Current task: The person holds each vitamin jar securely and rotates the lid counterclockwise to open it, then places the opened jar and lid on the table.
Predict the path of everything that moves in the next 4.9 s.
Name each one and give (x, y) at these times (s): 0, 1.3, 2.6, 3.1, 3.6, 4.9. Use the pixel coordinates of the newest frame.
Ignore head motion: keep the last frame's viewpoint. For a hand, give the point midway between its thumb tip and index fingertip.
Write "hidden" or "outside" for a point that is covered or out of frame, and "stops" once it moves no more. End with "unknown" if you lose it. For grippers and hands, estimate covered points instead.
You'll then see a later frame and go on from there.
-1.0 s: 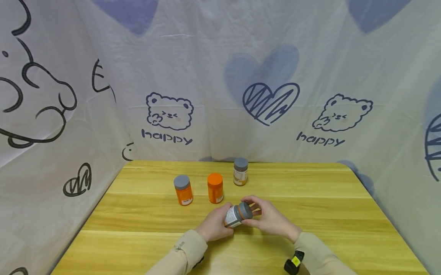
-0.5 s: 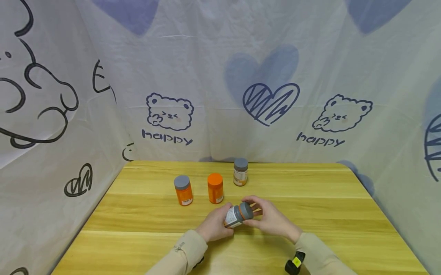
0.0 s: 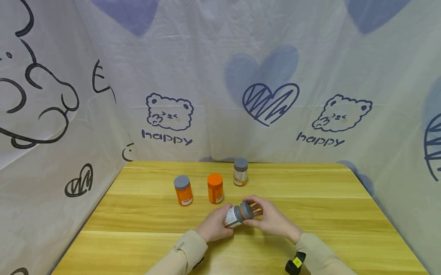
gray vitamin jar with white label: hidden (236, 217) (260, 217) (272, 212) stops
gray lid with orange inside: (247, 211) (250, 211) (281, 210) (293, 210) (301, 210) (303, 216)
right hand: (240, 208) (243, 208) (271, 206) (283, 203) (291, 204) (292, 208)

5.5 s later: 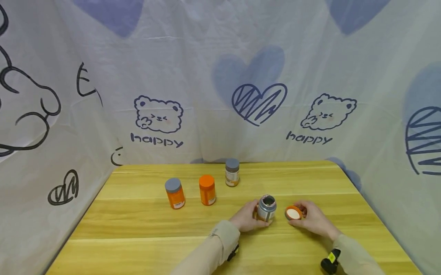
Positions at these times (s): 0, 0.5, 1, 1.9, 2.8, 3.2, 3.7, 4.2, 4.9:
left hand: (263, 210) (262, 207) (261, 205) (237, 177) (207, 170) (208, 173) (209, 179) (209, 186) (210, 189)
right hand: (284, 210) (282, 207) (283, 206) (278, 184) (236, 186) (233, 188) (231, 192) (229, 198) (228, 202)

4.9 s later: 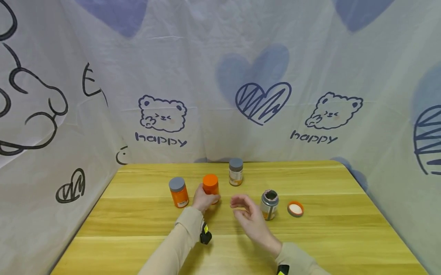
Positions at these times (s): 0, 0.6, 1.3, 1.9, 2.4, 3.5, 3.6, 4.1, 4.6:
orange vitamin jar: (212, 193) (213, 195) (212, 202) (214, 216) (215, 221) stops
orange lid: (210, 180) (210, 182) (216, 189) (224, 206) (224, 214) (231, 210) stops
left hand: (214, 188) (215, 188) (215, 198) (218, 212) (215, 215) (218, 219) stops
right hand: (231, 201) (230, 204) (229, 202) (224, 197) (220, 200) (223, 206) stops

